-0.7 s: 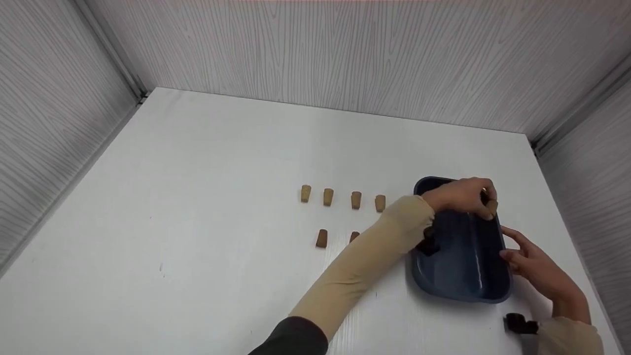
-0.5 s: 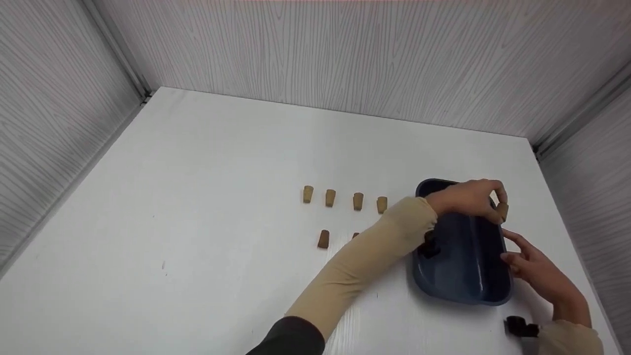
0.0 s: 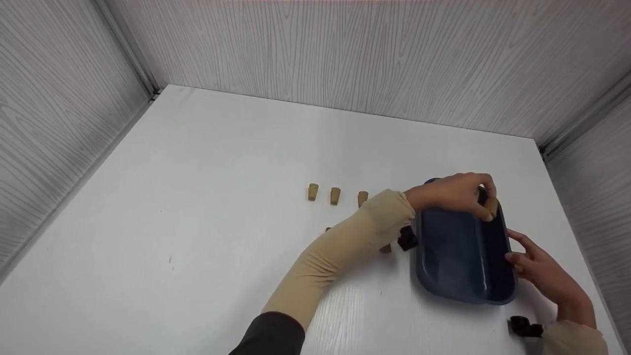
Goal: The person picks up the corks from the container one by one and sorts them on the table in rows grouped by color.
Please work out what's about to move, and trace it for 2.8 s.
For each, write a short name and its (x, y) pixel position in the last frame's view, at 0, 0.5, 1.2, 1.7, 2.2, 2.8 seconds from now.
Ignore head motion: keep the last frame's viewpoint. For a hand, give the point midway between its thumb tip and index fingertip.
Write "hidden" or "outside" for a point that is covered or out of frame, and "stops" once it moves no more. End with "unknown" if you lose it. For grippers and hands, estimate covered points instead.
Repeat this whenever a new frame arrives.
brown cork: (491, 206) (436, 196) (360, 202) (318, 217) (303, 228) (301, 231)
left hand: (486, 204) (432, 194) (353, 202) (314, 214) (300, 225) (297, 228)

